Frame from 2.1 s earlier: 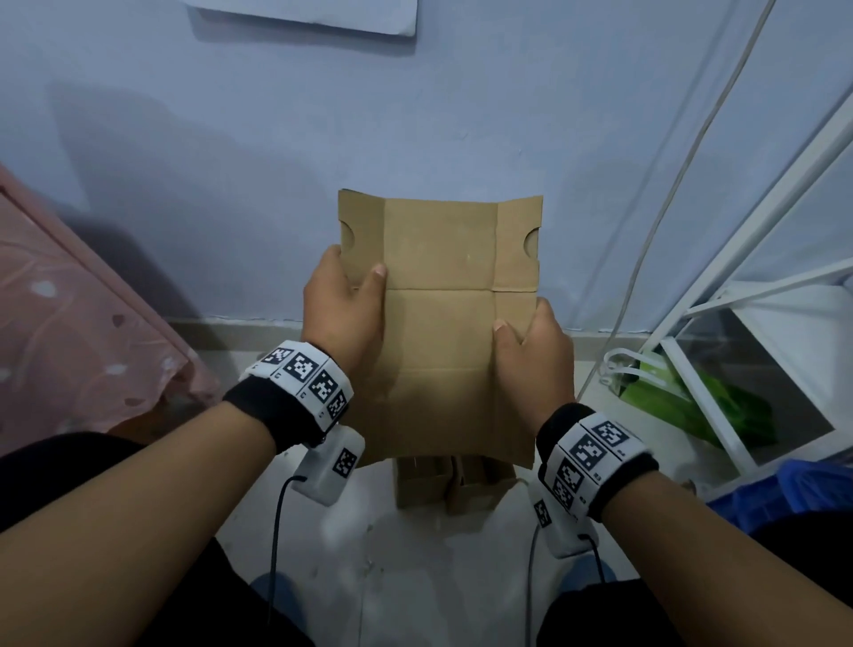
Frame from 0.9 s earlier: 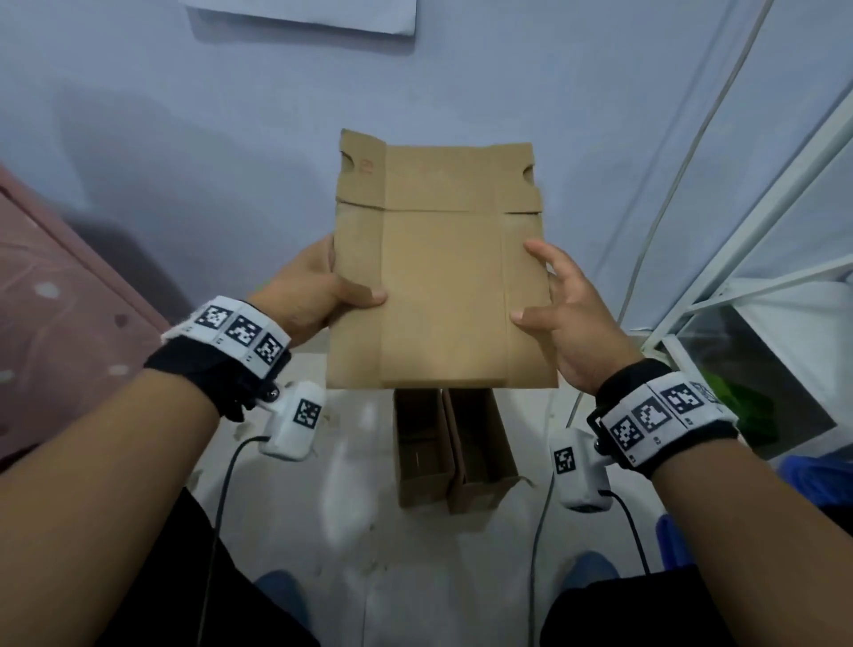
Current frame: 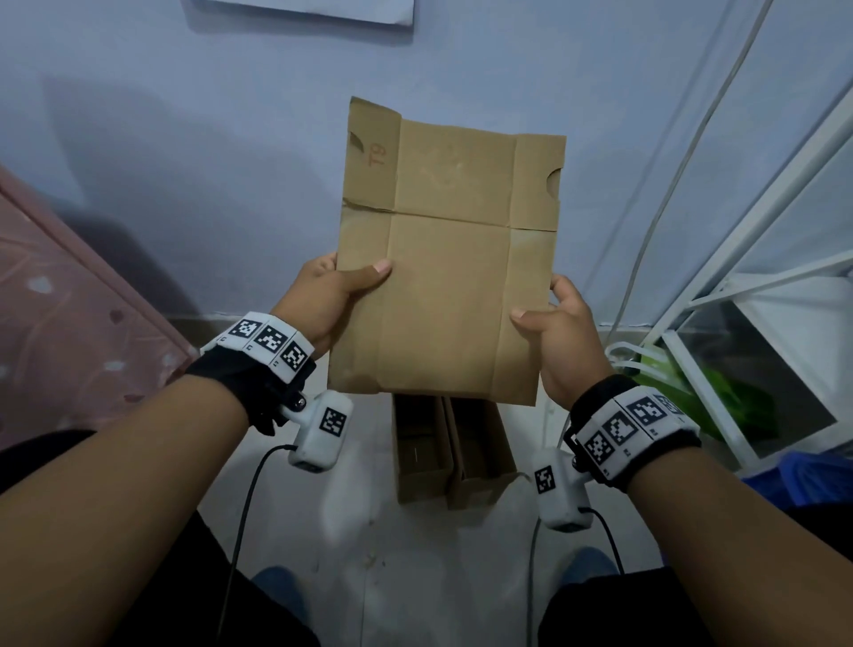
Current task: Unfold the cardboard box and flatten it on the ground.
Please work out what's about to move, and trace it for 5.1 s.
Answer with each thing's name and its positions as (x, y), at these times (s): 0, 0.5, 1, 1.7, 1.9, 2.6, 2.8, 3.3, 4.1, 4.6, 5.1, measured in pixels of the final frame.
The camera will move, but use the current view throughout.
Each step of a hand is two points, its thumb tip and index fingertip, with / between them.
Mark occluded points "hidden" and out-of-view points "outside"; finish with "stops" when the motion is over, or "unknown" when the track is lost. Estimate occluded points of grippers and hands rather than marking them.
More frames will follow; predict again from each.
flattened cardboard box: (448, 260) (443, 287) (321, 328) (384, 443) (380, 446) (307, 450) (335, 480) (390, 485) (396, 466) (390, 468) (387, 466)
left hand: (388, 266)/(389, 261) (391, 313)/(386, 300) (289, 335)/(273, 333) (361, 446)/(346, 444) (352, 447)/(335, 447) (250, 470)/(243, 463) (266, 470)/(263, 470) (326, 483)/(320, 479) (337, 437)/(334, 413) (333, 426)/(332, 410) (325, 426)/(322, 430)
right hand: (517, 318)/(518, 284) (492, 346)/(487, 324) (389, 365)/(395, 361) (388, 439)/(397, 426) (387, 440)/(392, 430) (339, 450)/(342, 439) (364, 492)/(377, 486) (430, 518)/(449, 514) (439, 494)/(449, 484) (419, 532)/(424, 545) (383, 573)/(361, 552)

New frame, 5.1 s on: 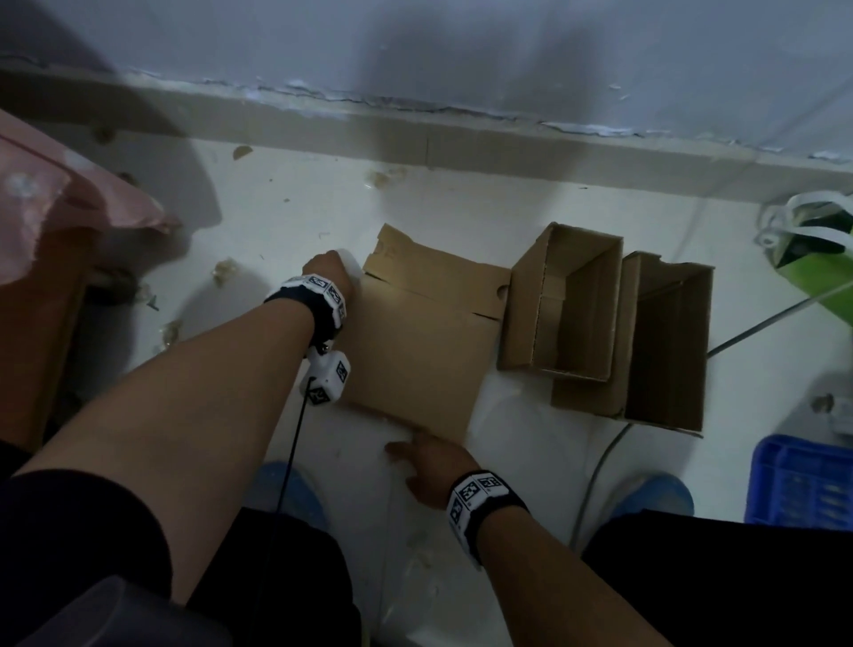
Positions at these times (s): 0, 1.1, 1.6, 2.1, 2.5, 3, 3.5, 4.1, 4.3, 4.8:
flattened cardboard box: (422, 336) (424, 345) (429, 376) stops
scrap of clear tape: hidden hidden hidden (444, 382) (482, 437) (490, 438) (499, 434) (507, 461) (483, 495) (474, 597)
left hand: (340, 282)/(336, 285) (343, 408)/(344, 419) (398, 386)/(416, 405) (435, 413)/(436, 417) (449, 442)/(453, 457) (486, 484)/(486, 480) (477, 454)/(489, 467) (438, 457)/(436, 462) (435, 459)/(432, 465) (439, 487)/(439, 480)
right hand: (414, 476)/(388, 445) (387, 453)/(385, 462) (421, 422)/(391, 432) (442, 411)/(451, 415) (515, 430)/(506, 415) (511, 455)/(509, 461) (523, 448)/(521, 450) (513, 459)/(529, 488) (482, 501)/(495, 520) (465, 599)/(471, 606)

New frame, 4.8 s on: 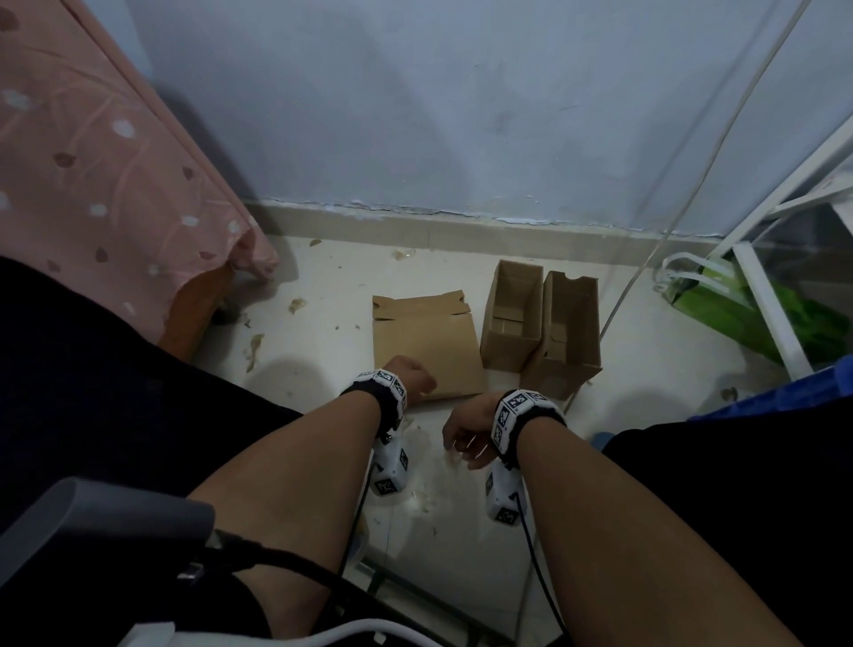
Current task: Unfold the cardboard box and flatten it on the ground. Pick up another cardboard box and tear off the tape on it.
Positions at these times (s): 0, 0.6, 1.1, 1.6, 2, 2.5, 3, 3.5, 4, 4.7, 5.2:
taped cardboard box with notch: (568, 332) (568, 332) (568, 332) (569, 323) (573, 332) (608, 216) (517, 88) (485, 83) (493, 60) (506, 62) (509, 70)
left hand: (431, 384)/(432, 387) (459, 363)/(458, 340) (495, 346)/(501, 319) (519, 357)/(530, 324) (548, 353)/(556, 332) (607, 237)/(566, 211) (542, 109)/(427, 61) (497, 75)/outside (518, 37)/outside (516, 34)/outside (498, 56)/outside
right hand: (447, 448)/(451, 450) (490, 370)/(483, 363) (501, 345)/(501, 322) (541, 371)/(548, 354) (558, 365)/(551, 373) (620, 235)/(606, 236) (564, 99)/(561, 97) (533, 67)/(533, 66) (557, 15)/(559, 11) (521, 53)/(539, 19) (523, 63)/(545, 26)

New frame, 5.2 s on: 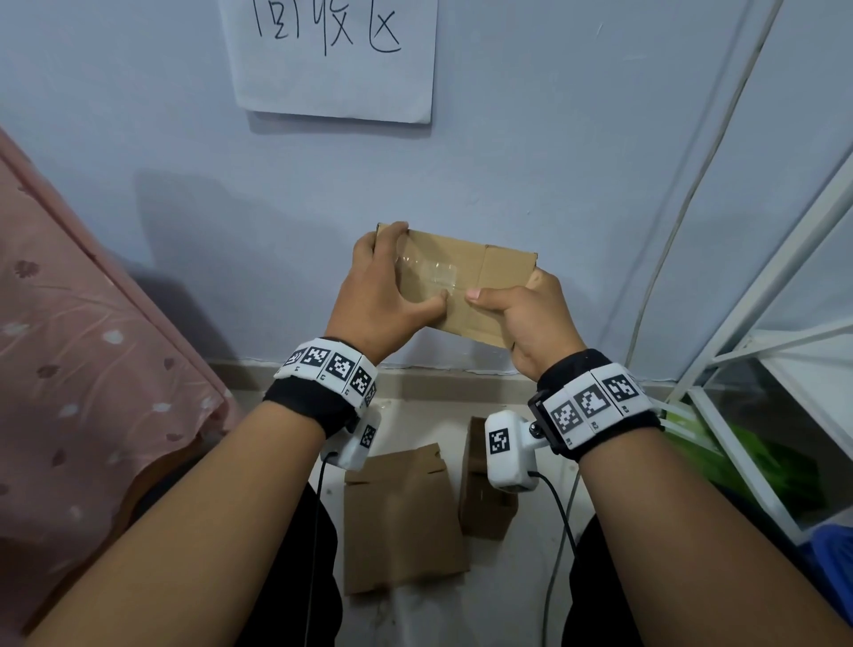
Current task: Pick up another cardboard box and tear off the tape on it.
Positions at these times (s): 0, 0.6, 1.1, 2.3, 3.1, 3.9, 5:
taped cardboard box with notch: (458, 283) (458, 290) (457, 285) (455, 291) (451, 296) (484, 286) (485, 288)
left hand: (443, 297)/(405, 225) (444, 301)/(406, 236) (451, 288)/(407, 237) (444, 275)/(383, 216) (447, 290)/(384, 225) (441, 280)/(429, 279) (426, 300)/(433, 312)
right hand: (464, 302)/(478, 276) (462, 305)/(476, 283) (464, 298)/(478, 279) (459, 299)/(469, 281) (457, 300)/(466, 280) (460, 296)/(464, 291) (493, 288)/(505, 285)

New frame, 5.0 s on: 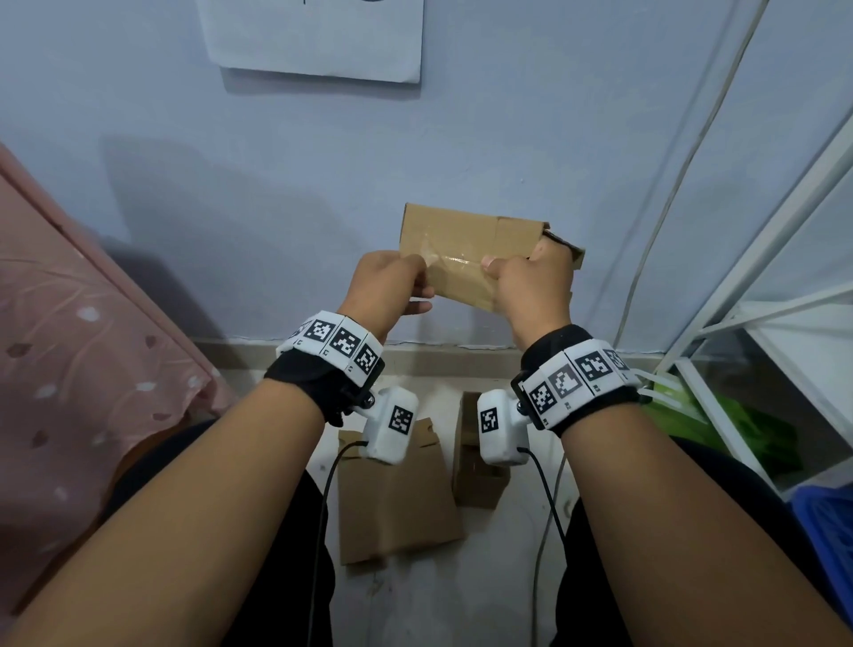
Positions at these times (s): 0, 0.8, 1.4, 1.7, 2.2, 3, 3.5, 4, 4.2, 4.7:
taped cardboard box with notch: (480, 257) (483, 260) (471, 283) (468, 300) (455, 314) (408, 325) (422, 319) (428, 325) (427, 321) (437, 324)
left hand: (418, 270)/(426, 282) (363, 236)/(366, 239) (420, 273)/(392, 269) (414, 338)/(399, 332) (387, 345)/(394, 337) (358, 286)/(385, 269) (349, 236)/(365, 282) (401, 325)/(349, 354) (395, 318)/(347, 337) (410, 318)/(365, 336)
right hand: (487, 257)/(500, 253) (516, 272)/(541, 266) (514, 286)/(535, 276) (524, 293)/(537, 283) (496, 302)/(474, 236) (458, 367)/(467, 276) (479, 362)/(486, 271) (480, 370)/(499, 275) (473, 371)/(505, 273) (451, 373)/(461, 274)

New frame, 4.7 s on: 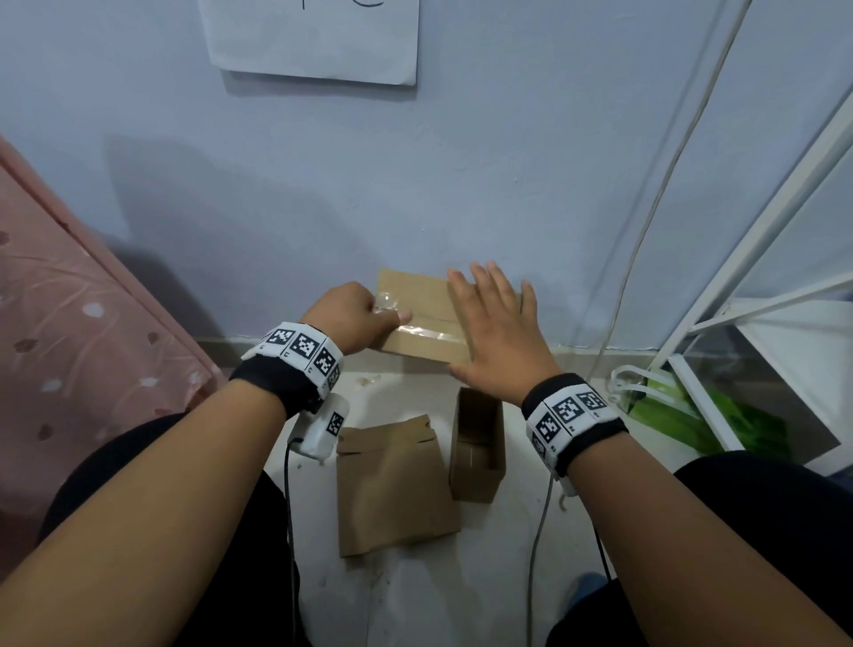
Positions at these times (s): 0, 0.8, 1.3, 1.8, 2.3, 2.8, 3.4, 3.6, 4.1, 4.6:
taped cardboard box with notch: (433, 317) (444, 334) (428, 327) (433, 331) (433, 335) (431, 340) (429, 350) (438, 355) (428, 411) (454, 390)
left hand: (406, 313)/(363, 330) (347, 270)/(349, 239) (363, 281)/(378, 237) (403, 281)/(380, 253) (342, 270)/(356, 237) (400, 288)/(370, 238) (423, 309)/(420, 287) (396, 282)/(391, 301) (424, 333)/(447, 289) (439, 330)/(454, 293)
right hand: (446, 365)/(455, 269) (481, 376)/(502, 294) (464, 373)/(490, 287) (464, 377)/(486, 288) (463, 381)/(483, 291) (464, 383)/(481, 294) (457, 386)/(470, 300) (447, 382)/(466, 294) (424, 414)/(421, 314) (448, 384)/(444, 316)

